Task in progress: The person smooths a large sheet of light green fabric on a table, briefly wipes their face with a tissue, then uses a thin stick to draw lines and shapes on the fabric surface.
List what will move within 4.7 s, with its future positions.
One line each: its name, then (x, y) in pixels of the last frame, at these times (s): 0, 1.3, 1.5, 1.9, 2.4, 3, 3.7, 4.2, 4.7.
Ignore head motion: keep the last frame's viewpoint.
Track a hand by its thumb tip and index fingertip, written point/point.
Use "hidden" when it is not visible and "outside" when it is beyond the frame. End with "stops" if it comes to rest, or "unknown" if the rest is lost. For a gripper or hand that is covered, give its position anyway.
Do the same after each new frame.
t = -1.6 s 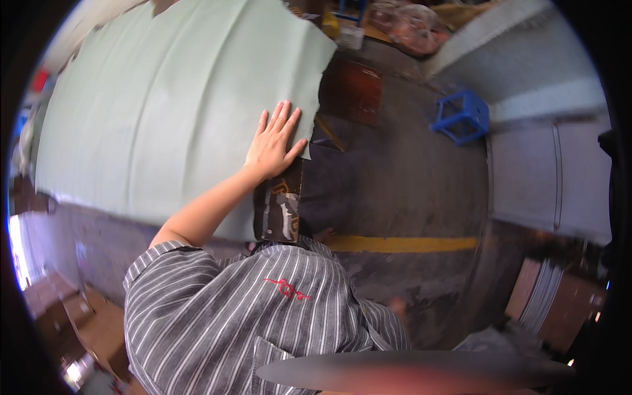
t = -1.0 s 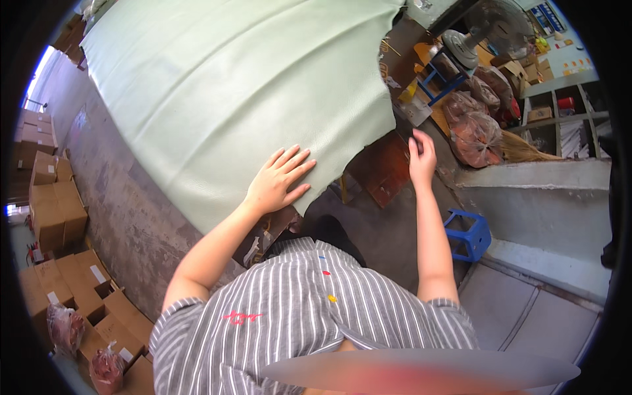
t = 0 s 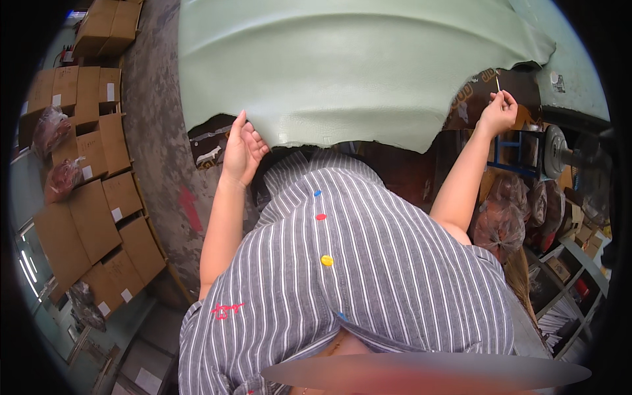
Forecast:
large light green leather sheet: (341, 59) (337, 64) (334, 65) (333, 68) (335, 68) (331, 75) (342, 59) (337, 46) (335, 50)
thin gold marking stick: (499, 87) (397, 58) (383, 70) (351, 104) (402, 74) (393, 102) (403, 116) (456, 62) (448, 84)
left hand: (247, 113)/(267, 115) (262, 120)/(277, 120) (278, 132)/(278, 124) (279, 133)/(276, 123) (279, 134)/(274, 123) (274, 130)/(285, 134) (313, 135)/(321, 148) (304, 138)/(313, 150) (240, 113)/(251, 112)
right hand: (499, 90)/(500, 92) (391, 46)/(385, 57) (376, 59)/(370, 70) (337, 99)/(339, 103) (397, 65)/(388, 70) (387, 95)/(375, 97) (389, 116)/(390, 113) (450, 58)/(448, 58) (441, 78)/(433, 78)

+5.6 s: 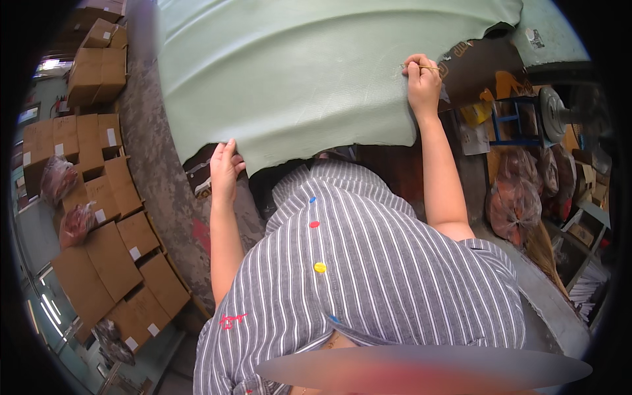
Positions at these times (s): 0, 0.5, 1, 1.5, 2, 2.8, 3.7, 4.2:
large light green leather sheet: (311, 64) (312, 62) (320, 65) (318, 63) (325, 62) (313, 42) (307, 44) (299, 38)
thin gold marking stick: (421, 67) (428, 57) (431, 37) (420, 47) (373, 57) (315, 0) outside (258, 1)
left hand: (232, 139)/(235, 145) (249, 128)/(240, 150) (335, 127)/(330, 145) (202, 130)/(205, 125) (168, 98)/(165, 98) (171, 82)/(179, 96) (173, 83)/(181, 98) (183, 75)/(187, 88)
right hand: (412, 63)/(407, 66) (419, 51)/(415, 53) (421, 39)/(428, 25) (408, 35)/(394, 34) (362, 47)/(359, 63) outside/(299, 4) outside/(283, 4) outside/(246, 9)

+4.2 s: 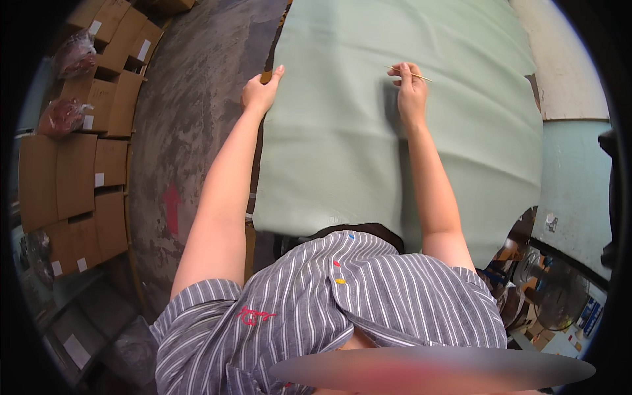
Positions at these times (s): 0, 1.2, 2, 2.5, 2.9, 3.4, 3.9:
large light green leather sheet: (395, 114) (395, 105) (397, 131) (390, 132) (392, 129) (391, 136) (397, 137)
thin gold marking stick: (411, 74) (431, 41) (498, 157) (484, 146) (473, 141) (481, 144) (417, 183)
left hand: (283, 69)/(270, 80) (277, 70)/(269, 85) (271, 66)/(255, 74) (268, 66)/(252, 75) (270, 65)/(251, 75) (269, 64)/(254, 74) (273, 67)/(252, 67)
right hand: (404, 64)/(393, 69) (428, 33)/(419, 32) (503, 148)/(491, 143) (487, 137)/(474, 141) (476, 132)/(463, 135) (482, 138)/(478, 127) (413, 173)/(419, 157)

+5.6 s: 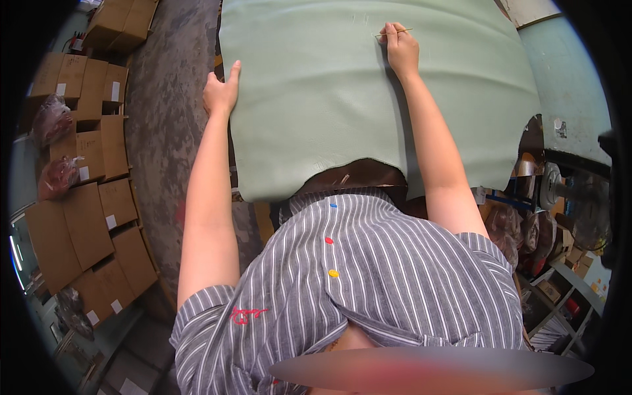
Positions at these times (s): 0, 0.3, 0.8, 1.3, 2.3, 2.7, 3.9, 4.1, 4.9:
large light green leather sheet: (375, 79) (376, 72) (372, 76) (370, 76) (371, 76) (373, 76) (371, 65) (363, 59) (356, 55)
thin gold marking stick: (395, 33) (446, 58) (414, 64) (412, 61) (424, 68) (480, 84) (361, 82) (311, 75) (286, 94)
left hand: (239, 64)/(213, 76) (240, 60)/(213, 69) (237, 60)/(214, 70) (236, 59)/(214, 69) (236, 59)/(214, 69) (232, 59)/(209, 70) (227, 68)/(223, 78) (231, 68)/(227, 76) (233, 64)/(235, 71)
right hand: (385, 24)/(378, 33) (443, 47)/(432, 45) (409, 59)/(402, 60) (407, 58)/(401, 59) (418, 64)/(414, 66) (473, 74)/(470, 70) (353, 82)/(348, 81) (306, 74)/(298, 76) (280, 95)/(276, 96)

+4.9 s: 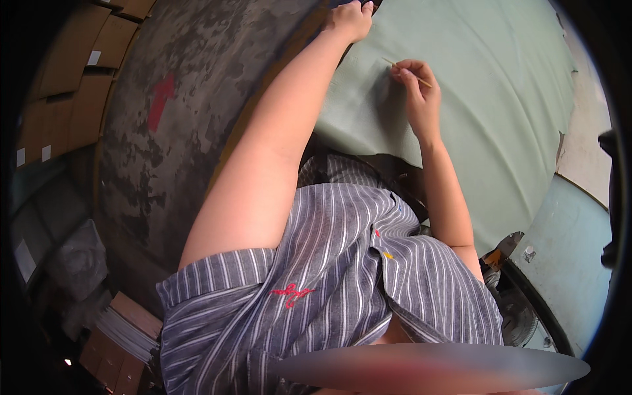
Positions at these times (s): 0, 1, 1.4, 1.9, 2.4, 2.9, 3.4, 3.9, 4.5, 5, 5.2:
large light green leather sheet: (459, 94) (450, 108) (446, 108) (449, 111) (445, 120) (439, 130) (428, 125) (428, 117) (464, 148) (461, 157) (454, 145)
thin gold marking stick: (408, 73) (407, 102) (392, 90) (396, 144) (373, 120) (396, 146) (442, 183) (449, 235) (460, 192) (441, 224) (443, 216)
left hand: (368, 4)/(356, 9) (366, 2)/(351, 7) (366, 2)/(351, 7) (369, 3)/(353, 8) (366, 3)/(351, 6) (363, 2)/(349, 2) outside outside (401, 166)/(403, 168) (392, 125)/(400, 125) (363, 113)/(372, 112)
right hand: (404, 70)/(397, 66) (394, 95)/(396, 94) (381, 88)/(383, 86) (383, 142)/(387, 139) (364, 115)/(369, 113) (393, 142)/(396, 140) (439, 177)/(439, 178) (450, 227)/(450, 228) (427, 203)/(449, 185) (433, 213)/(437, 204) (432, 211)/(436, 197)

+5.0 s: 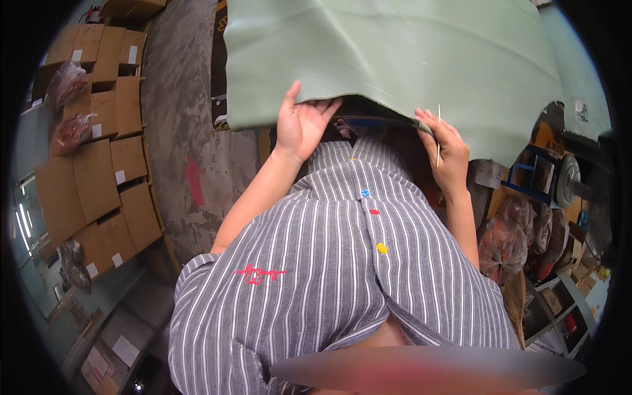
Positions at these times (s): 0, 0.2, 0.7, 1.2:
large light green leather sheet: (395, 54) (383, 51) (382, 49) (382, 43)
thin gold marking stick: (438, 135) (434, 126) (353, 63) (445, 117)
left hand: (300, 84)/(322, 77) (273, 94)/(293, 86) (277, 97)/(297, 90) (299, 90)/(318, 87)
right hand: (420, 130)/(419, 118) (416, 129)/(412, 111) (349, 63)/(345, 63) (435, 106)/(409, 61)

